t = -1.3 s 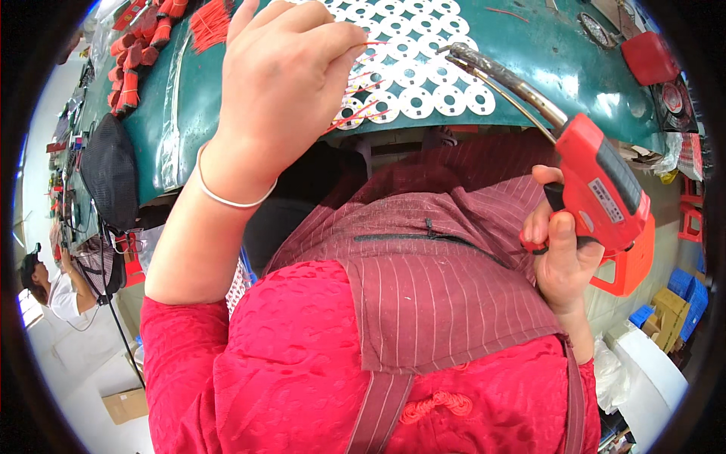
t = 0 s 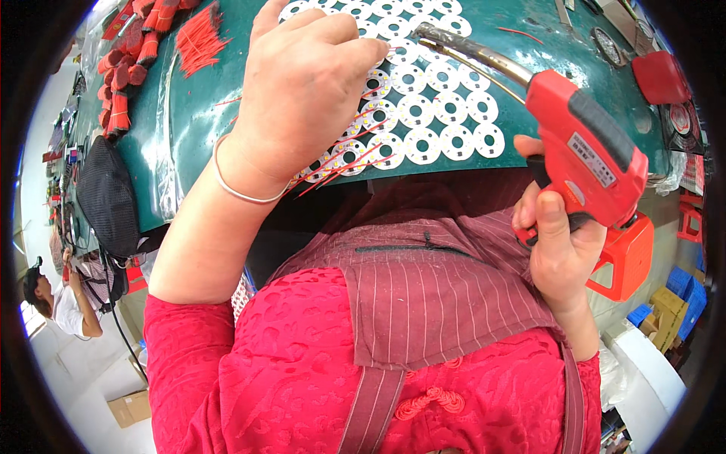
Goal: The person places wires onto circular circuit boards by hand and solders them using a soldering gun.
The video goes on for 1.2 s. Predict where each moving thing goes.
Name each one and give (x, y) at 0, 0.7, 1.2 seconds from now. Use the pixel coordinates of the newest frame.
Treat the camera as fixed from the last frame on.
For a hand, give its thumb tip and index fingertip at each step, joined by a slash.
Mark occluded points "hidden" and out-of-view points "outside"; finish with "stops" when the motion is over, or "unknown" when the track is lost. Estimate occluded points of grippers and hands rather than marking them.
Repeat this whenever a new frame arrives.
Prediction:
red soldering gun: (579, 148) (563, 144) (557, 146)
left hand: (371, 57)/(390, 53) (366, 62)/(376, 60) (368, 61)/(373, 61)
right hand: (552, 193)/(554, 132) (524, 191)/(536, 137) (516, 192)/(531, 146)

